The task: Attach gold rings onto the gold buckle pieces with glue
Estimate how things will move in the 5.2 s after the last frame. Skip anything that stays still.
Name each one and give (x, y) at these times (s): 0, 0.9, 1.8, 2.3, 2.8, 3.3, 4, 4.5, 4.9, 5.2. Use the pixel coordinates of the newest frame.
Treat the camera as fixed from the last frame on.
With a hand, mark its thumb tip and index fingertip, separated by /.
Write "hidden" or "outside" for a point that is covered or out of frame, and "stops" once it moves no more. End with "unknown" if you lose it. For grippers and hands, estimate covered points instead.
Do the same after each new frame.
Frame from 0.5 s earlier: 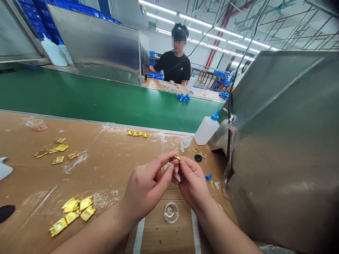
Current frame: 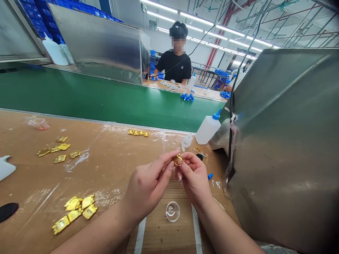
gold buckle piece with ring: (179, 160) (180, 167) (178, 170) (178, 171) (177, 171) (173, 162) (177, 165) (182, 167) (180, 169) (178, 170)
left hand: (171, 168)/(179, 152) (172, 172)/(181, 156) (175, 178)/(180, 161) (174, 179)/(180, 161) (174, 177)/(180, 161) (173, 159)/(174, 153) (178, 162)/(178, 158) (181, 170)/(179, 161) (177, 168)/(177, 165) (177, 169)/(170, 159)
right hand: (179, 163)/(179, 158) (183, 169)/(180, 162) (181, 173)/(179, 167) (181, 174)/(179, 167) (181, 174)/(179, 167) (175, 170)/(177, 158) (174, 173)/(175, 164) (181, 178)/(177, 164) (182, 179)/(173, 162) (182, 176)/(177, 162)

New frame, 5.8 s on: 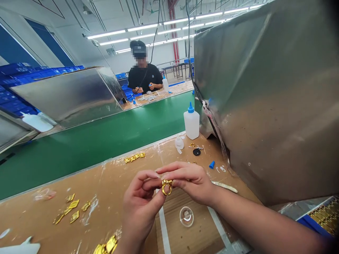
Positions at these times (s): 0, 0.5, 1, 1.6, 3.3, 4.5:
gold buckle piece with ring: (167, 186) (166, 188) (167, 189) (165, 189) hidden (166, 179)
left hand: (168, 187)/(155, 177) (167, 186)/(147, 189) (167, 187)/(150, 192) (163, 193)/(161, 182) unknown
right hand: (170, 186)/(161, 181) (170, 186)/(159, 181) (171, 186)/(160, 182) (173, 201)/(160, 172) unknown

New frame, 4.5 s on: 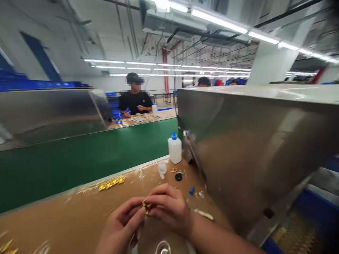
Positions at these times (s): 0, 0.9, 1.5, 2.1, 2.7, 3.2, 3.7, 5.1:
gold buckle piece with ring: (146, 206) (142, 202) (143, 205) (142, 207) (143, 207) (142, 212) (144, 211) (145, 201)
right hand: (144, 219)/(142, 204) (153, 201)/(154, 198) (146, 209)/(149, 213) (144, 211)/(149, 214) (145, 212)/(148, 215) (148, 209)/(145, 201) (153, 212)/(140, 206) (148, 204)/(148, 208)

